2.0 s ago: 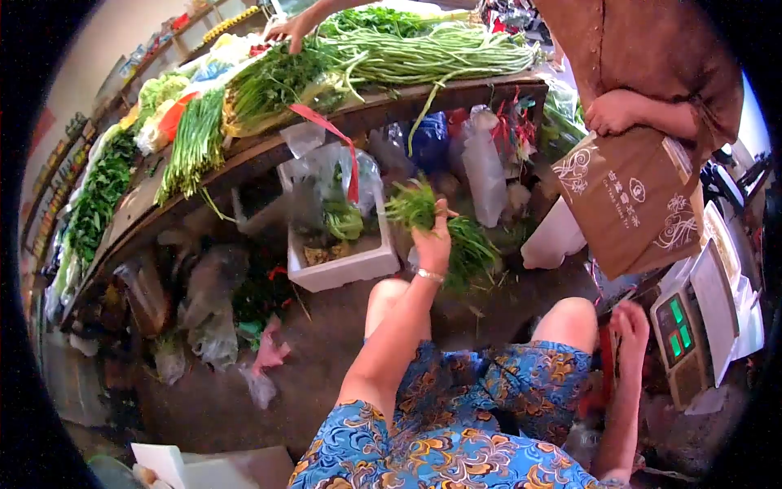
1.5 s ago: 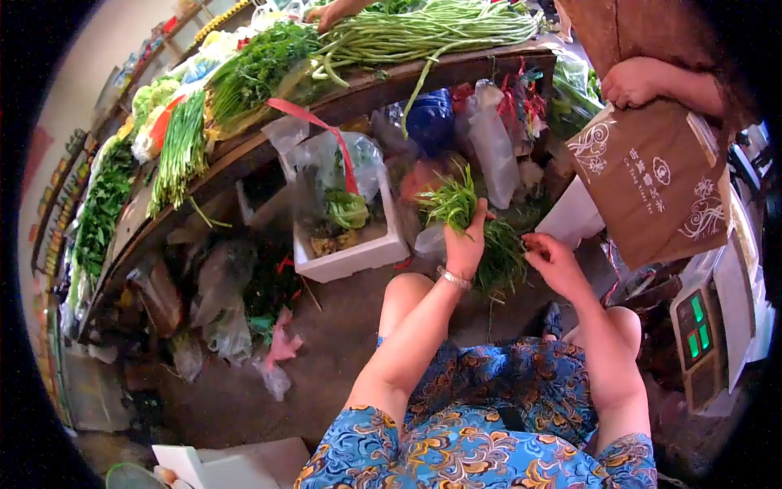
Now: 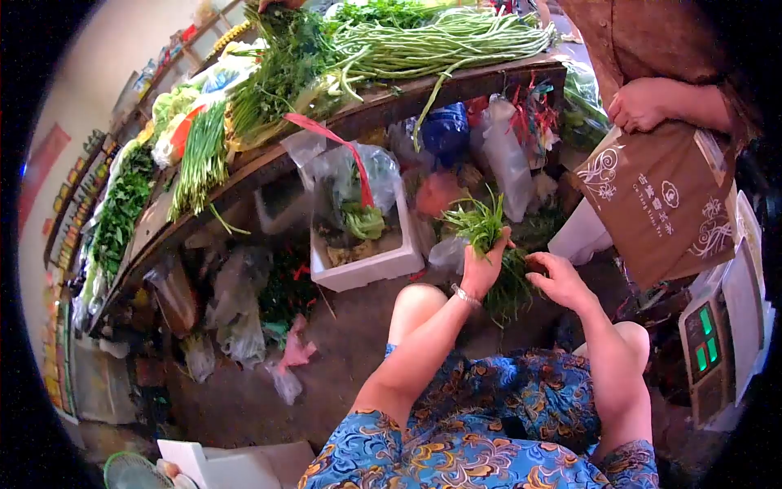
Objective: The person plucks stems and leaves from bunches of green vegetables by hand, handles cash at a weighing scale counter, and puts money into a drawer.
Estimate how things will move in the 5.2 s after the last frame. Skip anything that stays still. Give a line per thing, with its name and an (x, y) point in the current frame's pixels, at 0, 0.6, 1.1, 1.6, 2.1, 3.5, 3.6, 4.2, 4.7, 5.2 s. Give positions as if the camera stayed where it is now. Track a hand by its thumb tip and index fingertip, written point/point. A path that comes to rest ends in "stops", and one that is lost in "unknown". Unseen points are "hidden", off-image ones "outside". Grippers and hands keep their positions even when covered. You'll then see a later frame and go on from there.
bunch of long green stems: (492, 252) (495, 252) (494, 255) (489, 250) (481, 252) (470, 253) (472, 253) (467, 247) (434, 236) (478, 260)
left hand: (507, 230)/(508, 239) (508, 233)/(509, 238) (508, 235)/(509, 238) (501, 228)/(503, 236) (470, 210)/(483, 225) (436, 208)/(448, 210) (442, 209)/(452, 211) (429, 204)/(432, 208) (395, 202)/(411, 204) (438, 206)/(445, 227)
right hand: (530, 276)/(530, 259) (532, 277)/(532, 261) (531, 278)/(531, 261) (534, 274)/(532, 258) (540, 275)/(540, 257) (515, 273)/(511, 276) (516, 274)/(511, 278) (537, 284)/(539, 292) (582, 258)/(577, 267) (539, 258)/(535, 239)

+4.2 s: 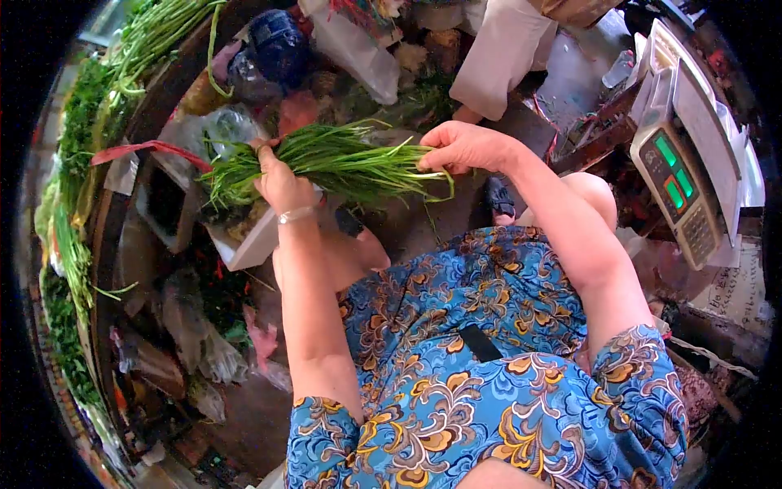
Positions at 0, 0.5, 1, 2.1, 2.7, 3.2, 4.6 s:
bunch of long green stems: (318, 165) (283, 171) (328, 176) (294, 189) (329, 168) (328, 168) (329, 177)
left hand: (256, 142)/(268, 143) (222, 164)/(242, 153) (244, 146)/(268, 163) (220, 171)/(237, 176) (236, 153)/(257, 158) (238, 158)/(256, 163) (244, 144)/(262, 167)
right hand: (421, 167)/(430, 175) (470, 113)/(468, 126) (409, 135)/(396, 115) (493, 92)/(482, 101) (408, 158)/(400, 147) (436, 143)/(442, 143) (396, 134)/(376, 121)

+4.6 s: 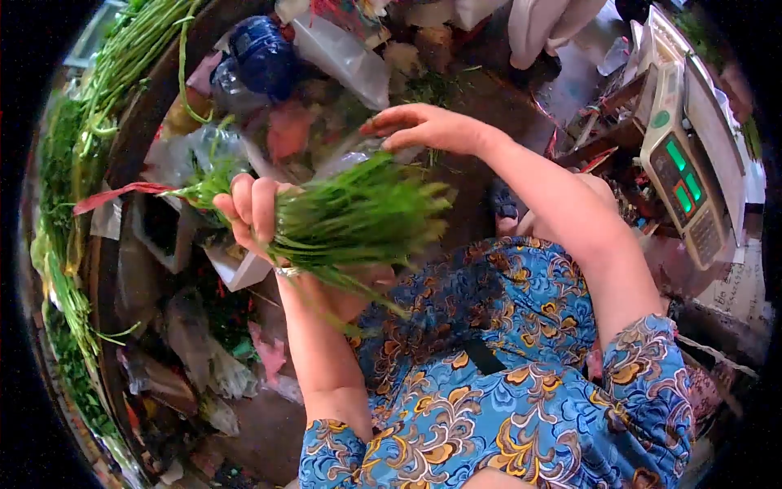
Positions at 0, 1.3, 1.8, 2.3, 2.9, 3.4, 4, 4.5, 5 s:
bunch of long green stems: (320, 216) (311, 200) (355, 179) (359, 174) (369, 167) (386, 177) (362, 178) (350, 176) (360, 181)
left hand: (223, 190)/(246, 213) (223, 171)/(243, 178) (295, 133)/(314, 149) (314, 134)/(334, 134) (351, 145)/(337, 122) (345, 128)/(361, 140) (331, 149)/(324, 138) (327, 160)/(307, 122) (339, 148)/(326, 138)
right hand: (389, 152)/(367, 138) (660, 169)/(657, 157) (703, 245)/(715, 229) (658, 186)/(658, 160) (448, 154)/(442, 152) (442, 124)/(446, 115) (635, 256)/(639, 252) (651, 279)/(652, 274) (662, 316)/(668, 280)

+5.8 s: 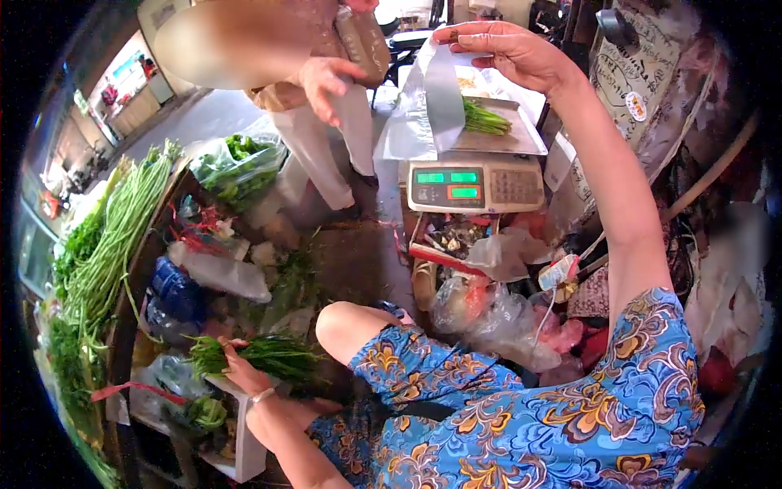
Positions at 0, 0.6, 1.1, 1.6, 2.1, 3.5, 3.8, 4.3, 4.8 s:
bunch of long green stems: (254, 358) (251, 357) (230, 357) (225, 339) (236, 337) (234, 344) (236, 344) (232, 346) (225, 349)
thin translucent plastic bag: (428, 104) (330, 56) hidden hidden hidden hidden hidden hidden hidden
left hand: (229, 342)/(235, 340) (221, 340)/(237, 343) (197, 344)/(213, 342) (188, 325)/(204, 322) (201, 330)/(213, 332) (190, 343)/(206, 333) (190, 347)/(205, 342) (189, 351)/(204, 344) (183, 357)/(198, 347)
right hand: (465, 44)/(440, 41) (450, 72)/(434, 52) (243, 293)/(233, 285) (259, 324)/(254, 320) (258, 307)/(264, 311) (253, 304)/(246, 301) (245, 306)/(245, 310) (255, 295)/(258, 295) (254, 270)/(259, 274)

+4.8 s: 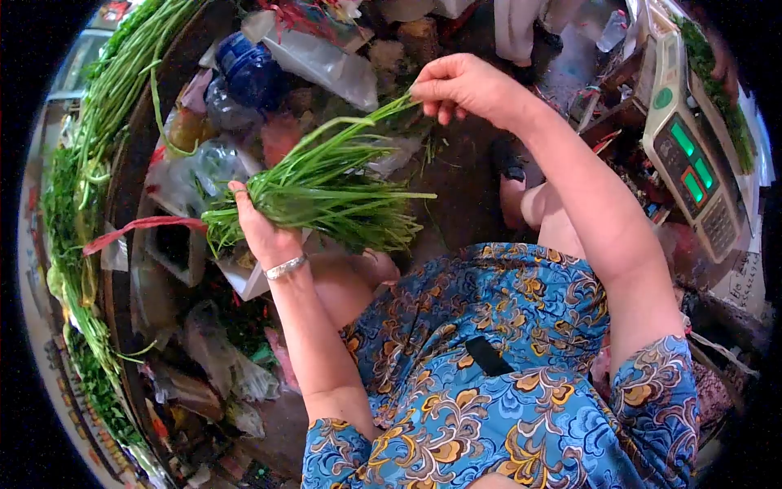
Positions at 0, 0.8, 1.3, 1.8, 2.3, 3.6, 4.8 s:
bunch of long green stems: (308, 196) (303, 183) (308, 187) (294, 193) (281, 200) (290, 197) (337, 189)
left hand: (232, 185)/(260, 173) (222, 195)/(244, 171) (223, 190)/(247, 166) (214, 201)/(235, 180) (214, 202)/(234, 180) (213, 203)/(239, 176) (224, 191)/(260, 169)
right hand: (413, 91)/(417, 100) (398, 192)/(386, 167) (380, 171)/(385, 177) (418, 158)/(427, 161) (453, 94)/(445, 94) (446, 94)/(443, 96) (448, 164)/(430, 158)

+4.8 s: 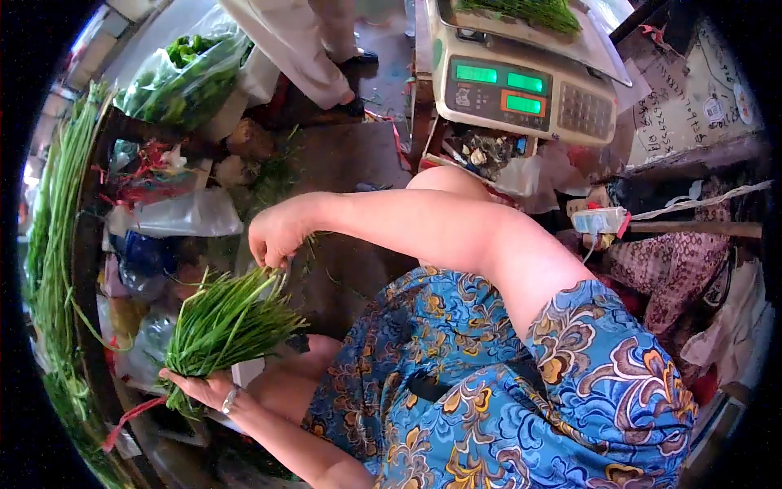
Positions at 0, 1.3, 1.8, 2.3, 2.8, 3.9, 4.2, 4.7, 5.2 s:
bunch of long green stems: (224, 330) (233, 318) (231, 329) (232, 334) (226, 336) (221, 335) (211, 351) (205, 356) (214, 356)
left hand: (162, 367)/(175, 339) (167, 365)/(175, 335) (164, 372)/(176, 342) (162, 375)/(175, 342) (165, 371)/(172, 346) (169, 361)/(181, 339) (166, 375)/(179, 365) (160, 378)/(176, 370) (164, 383)/(172, 366)
right hand: (279, 266)/(269, 268) (275, 273)/(266, 266) (278, 301)/(286, 288) (261, 278)/(272, 273) (248, 198)/(255, 202) (225, 212)/(213, 191) (215, 226)/(214, 222) (234, 283)/(233, 274) (247, 295)/(236, 286)

